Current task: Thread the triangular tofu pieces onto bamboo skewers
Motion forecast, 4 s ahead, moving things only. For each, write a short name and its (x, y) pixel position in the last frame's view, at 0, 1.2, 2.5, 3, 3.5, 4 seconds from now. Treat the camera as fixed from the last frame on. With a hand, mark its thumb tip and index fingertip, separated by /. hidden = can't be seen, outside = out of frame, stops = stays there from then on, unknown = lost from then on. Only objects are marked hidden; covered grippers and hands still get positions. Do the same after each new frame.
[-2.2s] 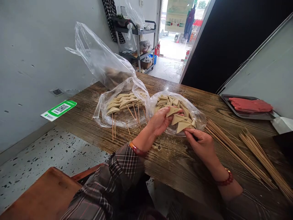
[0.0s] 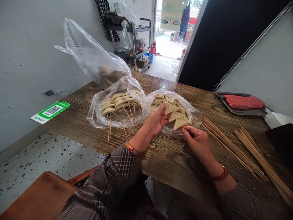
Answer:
bamboo skewer with tofu triangles: (179, 122) (185, 120) (178, 123) stops
triangular tofu piece: (170, 109) (178, 104) (169, 110) stops
left hand: (167, 104)/(171, 108) (162, 101)/(168, 105) stops
right hand: (182, 129)/(179, 129) (188, 124)/(184, 128) (182, 130)/(178, 132) stops

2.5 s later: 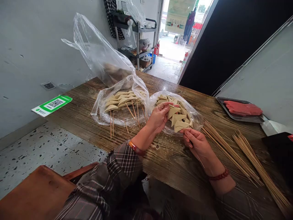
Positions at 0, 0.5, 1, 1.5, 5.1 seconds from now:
left hand: (172, 105)/(173, 104) (170, 105)/(171, 104) (172, 108)/(173, 105) (172, 108)/(173, 105) (176, 115)/(177, 115)
right hand: (185, 131)/(180, 133) (184, 131)/(180, 134) (184, 131)/(181, 133) (184, 131)/(180, 134) (182, 102)/(179, 96)

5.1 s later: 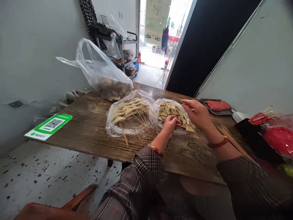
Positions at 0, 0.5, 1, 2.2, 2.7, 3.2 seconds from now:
thin bamboo skewer: hidden hidden hidden (218, 114) (206, 108) hidden
triangular tofu piece: (190, 128) (190, 128) (190, 128) (190, 128) (189, 125) (189, 121)
right hand: (185, 106)/(181, 102) (144, 111)/(139, 109) (175, 107)/(171, 101) (217, 114)/(216, 113) (206, 113)/(202, 112) unknown

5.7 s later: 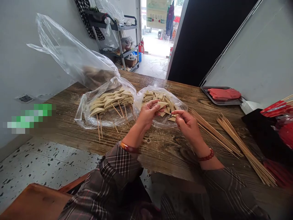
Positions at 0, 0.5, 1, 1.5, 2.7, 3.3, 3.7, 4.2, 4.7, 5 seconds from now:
thin bamboo skewer: (174, 115) (169, 117) (168, 116) (169, 116) (169, 115) (170, 116) (170, 117) (170, 117) (178, 127) (178, 123)
triangular tofu piece: (162, 105) (160, 105) (160, 105) (161, 104) (163, 105) (165, 106) (166, 106) (167, 108) (173, 112) (172, 110)
left hand: (162, 105)/(161, 102) (157, 104)/(159, 101) (158, 104)/(159, 101) (159, 103)/(159, 101) (164, 104)/(162, 102) (163, 102)/(167, 103) (164, 103)/(168, 106) (167, 104)/(170, 107) (172, 108)/(175, 111) (173, 106)/(175, 109)
right hand: (176, 117)/(171, 116) (170, 123)/(164, 116) (171, 122)/(165, 116) (172, 122)/(165, 116) (172, 121)/(166, 115) (171, 121)/(165, 115) (171, 121)/(165, 114) (170, 120)/(165, 114) (170, 118)/(168, 120) (172, 117)/(168, 117)

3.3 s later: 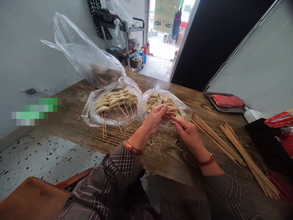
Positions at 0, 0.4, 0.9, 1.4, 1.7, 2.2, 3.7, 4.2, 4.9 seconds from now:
thin bamboo skewer: (174, 119) (174, 119) (175, 119) (182, 130) (182, 127) (194, 119) (190, 121) (181, 122) (185, 125)
triangular tofu piece: (171, 109) (172, 109) (174, 110) (179, 115) (177, 112) (193, 107) (188, 109) (176, 115) (181, 119)
left hand: (170, 105)/(172, 106) (171, 105)/(174, 109) (173, 107)/(176, 110) (178, 111)/(180, 114) (179, 109)/(180, 112) (178, 119)/(180, 118) (175, 124)/(178, 118) (164, 107)/(163, 105) (171, 108)/(168, 104)
right hand: (175, 123)/(169, 117) (175, 124)/(170, 117) (175, 123)/(170, 116) (175, 121)/(172, 122) (177, 120)/(173, 120) (192, 112)/(189, 112) (189, 115)/(186, 115) (178, 121)/(175, 121) (183, 125)/(180, 125)

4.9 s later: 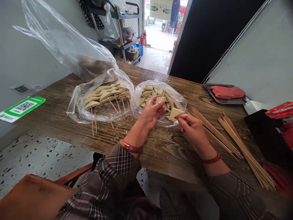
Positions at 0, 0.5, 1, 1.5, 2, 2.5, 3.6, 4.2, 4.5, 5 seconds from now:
triangular tofu piece: (160, 100) (159, 103) (159, 100) (160, 100) (164, 103) (160, 101) (164, 101) (165, 103) (166, 103) (168, 104)
left hand: (165, 102)/(161, 97) (158, 98)/(165, 99) (161, 100)/(164, 100) (158, 100)/(160, 99) (162, 102)/(163, 102) (158, 101)/(160, 102) (164, 100)/(166, 100) (164, 99)/(166, 99) (167, 99)/(169, 101) (169, 101)/(172, 104)

